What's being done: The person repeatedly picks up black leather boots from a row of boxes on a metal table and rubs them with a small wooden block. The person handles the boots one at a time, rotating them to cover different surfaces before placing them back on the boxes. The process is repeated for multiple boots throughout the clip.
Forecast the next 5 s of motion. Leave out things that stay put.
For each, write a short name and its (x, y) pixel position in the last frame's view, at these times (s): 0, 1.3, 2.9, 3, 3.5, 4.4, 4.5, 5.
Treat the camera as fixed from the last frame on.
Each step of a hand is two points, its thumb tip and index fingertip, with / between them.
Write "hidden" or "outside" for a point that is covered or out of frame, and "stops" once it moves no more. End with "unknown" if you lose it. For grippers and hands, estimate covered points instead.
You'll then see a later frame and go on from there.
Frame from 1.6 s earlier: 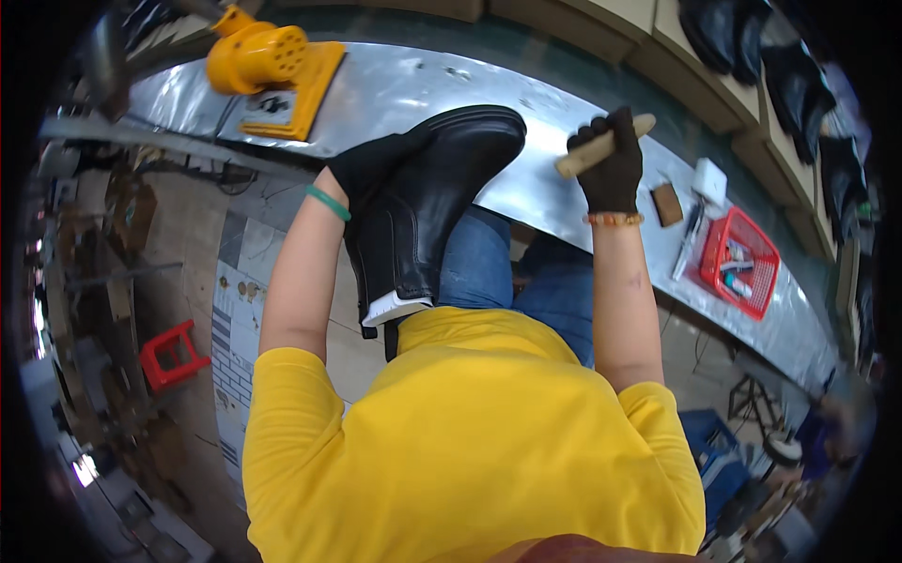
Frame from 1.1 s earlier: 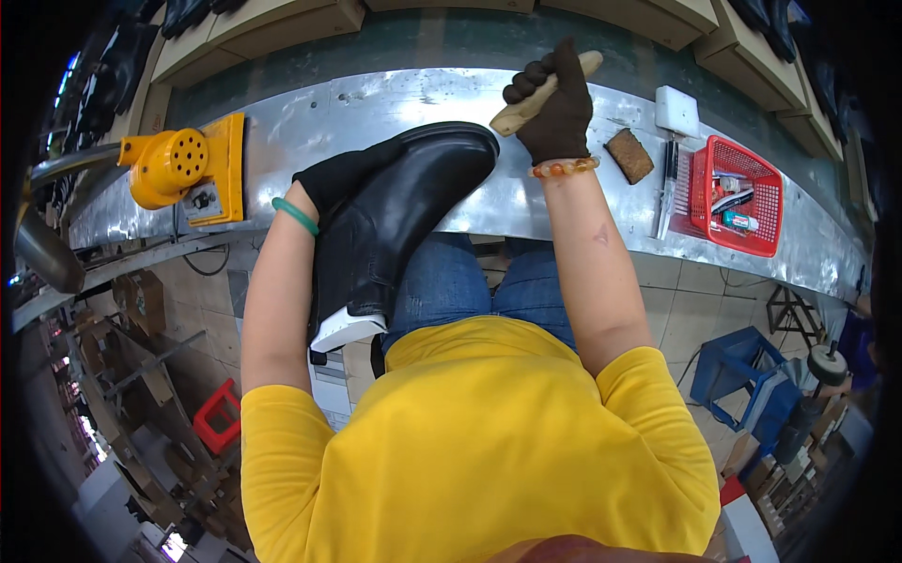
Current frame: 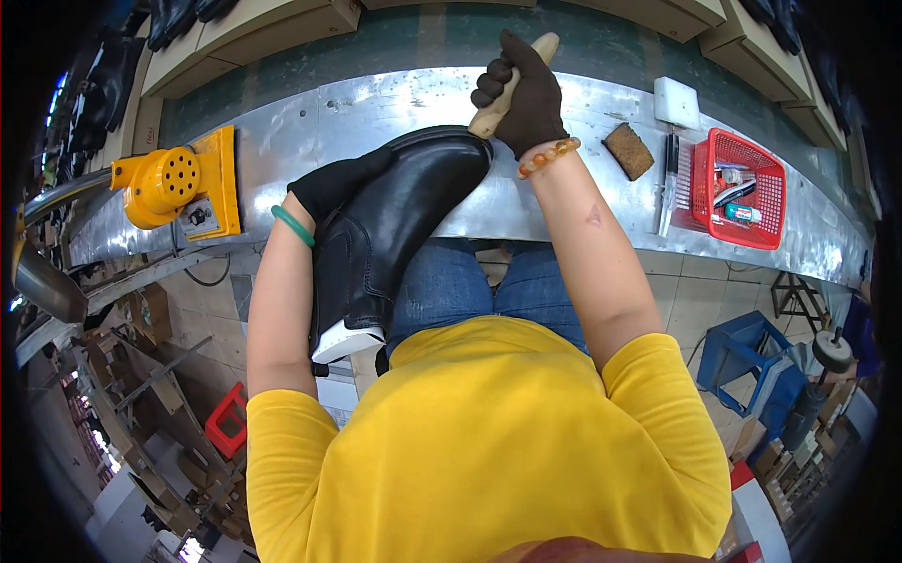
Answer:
wooden rubbing stick: (513, 86) (544, 123) (518, 160) (528, 154) (569, 157) (574, 159) (565, 159) (556, 161)
black leather ankle boot: (386, 228) (383, 229) (353, 189) (375, 184) (436, 150) outside outside hidden
left hand: (387, 153)/(401, 166) (368, 156)/(390, 165) (205, 152)/(234, 111) (220, 153)/(246, 121) (316, 180)/(329, 133) outside outside outside
right hand: (502, 36)/(510, 61) (540, 78)/(535, 93) (502, 123)/(483, 97) (512, 117)/(490, 94) (576, 98)/(551, 88) (561, 128)/(550, 118) (548, 128)/(540, 117) (536, 132)/(534, 120)

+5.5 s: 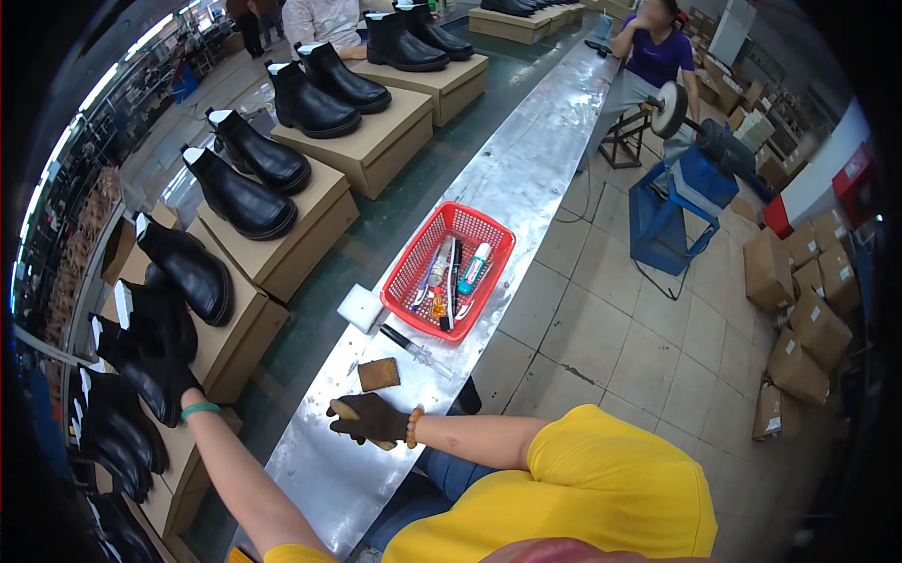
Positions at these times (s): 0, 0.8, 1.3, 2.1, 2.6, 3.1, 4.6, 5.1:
wooden rubbing stick: (362, 422) (361, 424) (362, 419) (358, 449) (391, 433) (374, 497) (351, 522) (376, 495)
black leather ankle boot: (158, 318) (159, 327) (174, 442) (278, 477) (301, 430) (274, 445) (271, 536) outside
left hand: (164, 325)/(130, 337) (153, 341)/(138, 341) (143, 478)/(135, 466) (242, 505)/(216, 475) (225, 497)/(222, 456) (205, 476)/(214, 450) (325, 536)/(285, 538) outside
right hand: (333, 427)/(332, 417) (333, 427)/(329, 416) (334, 419)/(330, 409) (334, 484)/(288, 440) (377, 470)/(350, 420) (363, 525)/(325, 469) (357, 535)/(315, 519) (364, 511)/(331, 495)

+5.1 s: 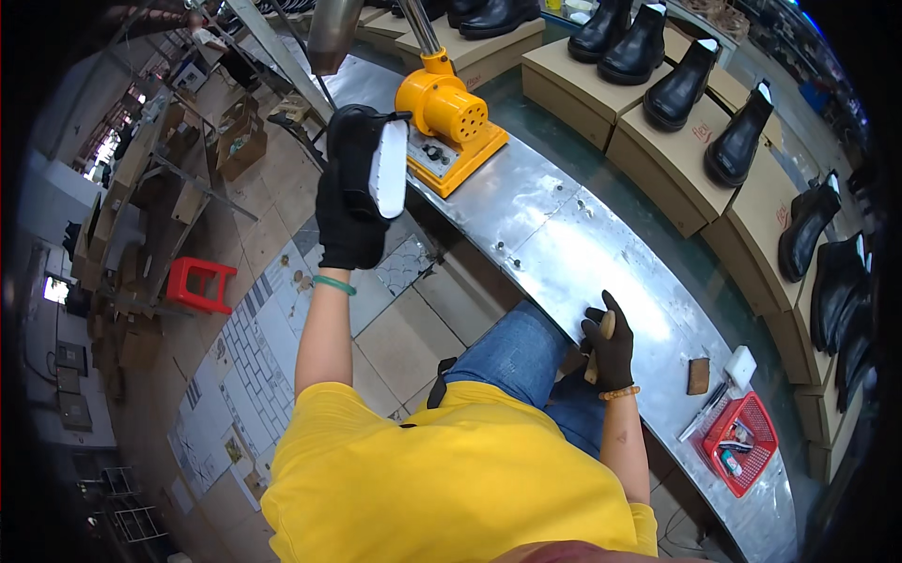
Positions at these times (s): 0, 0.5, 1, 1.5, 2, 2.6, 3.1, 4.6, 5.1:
wooden rubbing stick: (600, 345) (599, 329) (682, 362) (664, 300) (639, 271) (638, 276) (644, 265) (651, 348) (649, 389)
black leather ankle boot: (364, 166) (343, 182) (528, 295) (531, 311) (524, 316) (515, 312) hidden (534, 236) (593, 239)
left hand: (381, 203)/(345, 162) (355, 198)/(339, 178) (527, 311)/(545, 274) (513, 318)/(525, 274) (510, 319)/(522, 273) (509, 284)/(521, 272) unknown
right hand: (586, 326)/(603, 294) (584, 317)/(595, 291) (680, 335)/(698, 335) (699, 285)/(679, 285) (668, 246)/(651, 256) (663, 249)/(647, 264) (642, 235)/(635, 251) (643, 331)/(644, 318) (627, 383)/(657, 354)

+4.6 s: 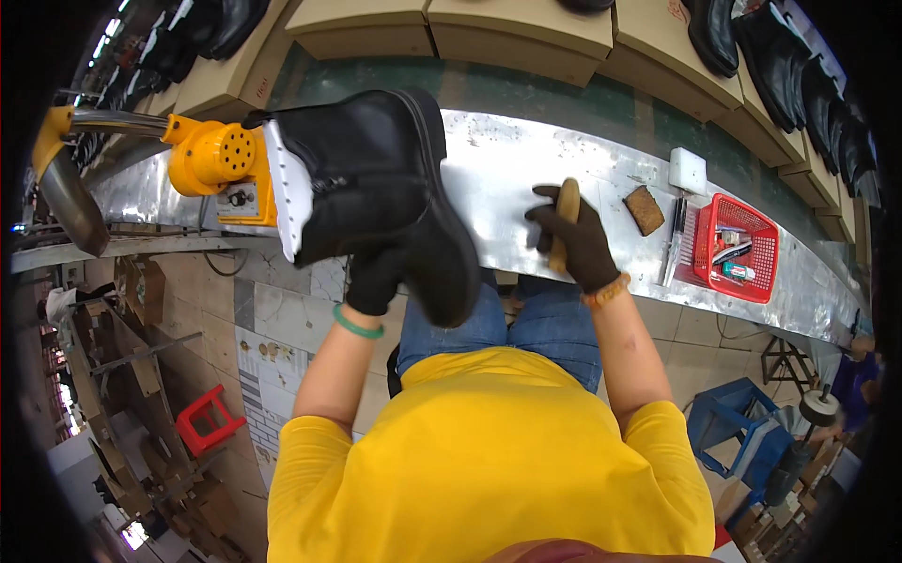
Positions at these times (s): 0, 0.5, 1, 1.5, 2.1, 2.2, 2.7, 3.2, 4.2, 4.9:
wooden rubbing stick: (564, 224) (588, 271) (612, 250) (613, 238) (656, 183) (656, 159) (641, 121) (630, 230) (618, 163) (563, 214)
black leather ankle boot: (378, 190) (428, 148) (441, 149) (449, 160) (499, 146) (494, 130) (483, 127) (479, 193) (695, 15) (695, 15)
left hand: (395, 254)/(403, 228) (448, 196)/(469, 157) (459, 218)/(476, 179) (469, 218)/(472, 193) (450, 241)/(439, 212) (436, 224)/(421, 202) (445, 178)/(443, 158) (420, 237)/(415, 195) outside (564, 535)/(670, 498)
right hand: (540, 213)/(536, 195) (556, 282)/(574, 228) (549, 281)/(590, 222) (558, 272)/(584, 217) (624, 147)/(630, 136) (616, 119)/(631, 107) (631, 40)/(614, 68) (633, 159)/(600, 161) (629, 116)/(635, 102) (549, 185)/(553, 160)

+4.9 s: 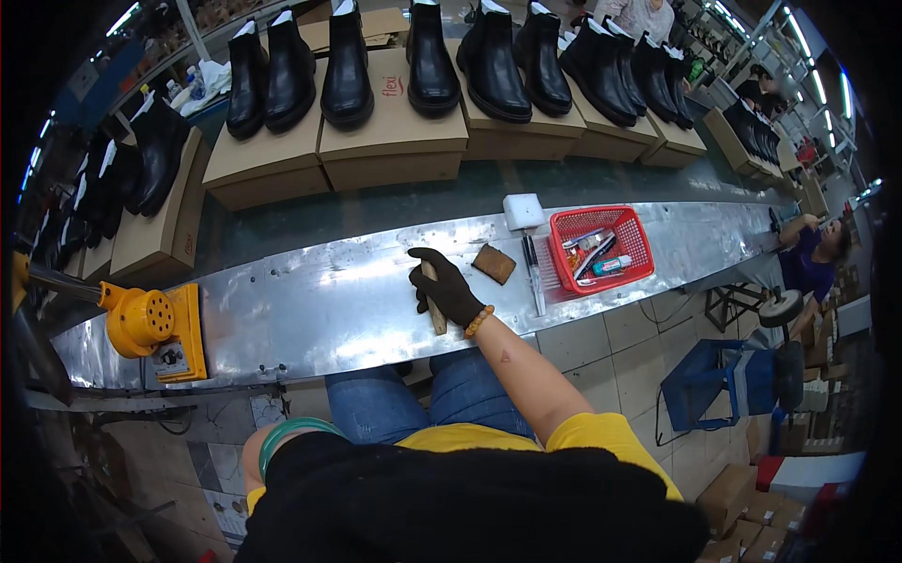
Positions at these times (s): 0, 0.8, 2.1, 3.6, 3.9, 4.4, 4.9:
wooden rubbing stick: (433, 297) (435, 287) (428, 295) (683, 224) (463, 264) (407, 304) (395, 310)
left hand: (490, 524)/(550, 453) (399, 328)/(374, 290) (180, 258)/(161, 242) (369, 246)/(351, 228) (369, 242)/(352, 230) (355, 241)/(340, 237) (351, 242)/(337, 239)
right hand: (411, 278)/(409, 257) (415, 274)/(422, 245) (409, 284)/(414, 257) (687, 201)/(675, 197) (438, 255)/(454, 257) (406, 313)/(408, 304) (401, 318)/(401, 308)

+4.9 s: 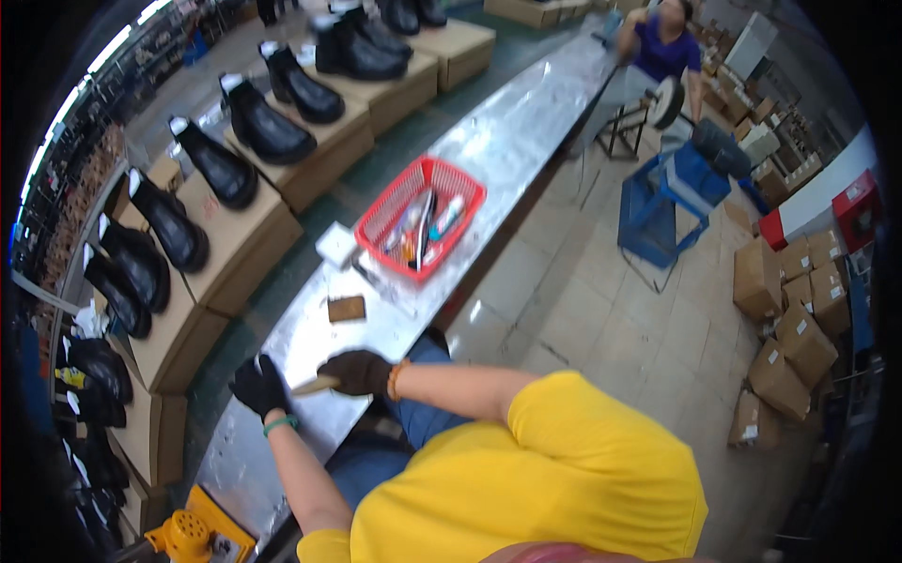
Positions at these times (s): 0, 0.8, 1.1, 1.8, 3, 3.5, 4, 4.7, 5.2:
wooden rubbing stick: (324, 383) (289, 372) (279, 370) (296, 366) (278, 377) (221, 355) (317, 346) (321, 384) (312, 406)
black leather ankle boot: (97, 405) (97, 405) (97, 405) (100, 396) (151, 496) (223, 438) (240, 399) (240, 441) (260, 562)
left hand: (262, 356)/(254, 361) (286, 380)/(260, 372) (276, 395)/(250, 390) (97, 384)/(95, 400) (127, 511)/(119, 499) (200, 437)/(177, 408) (283, 386)/(233, 352) (219, 469)/(214, 417) outside/(222, 552)
right hand: (332, 385)/(327, 378) (297, 372)/(297, 364) (286, 367)/(286, 361) (301, 369)/(292, 360) (280, 382)/(285, 372) (226, 388)/(201, 363) (305, 383)/(272, 330) (318, 420)/(274, 378) (324, 426)/(309, 411)

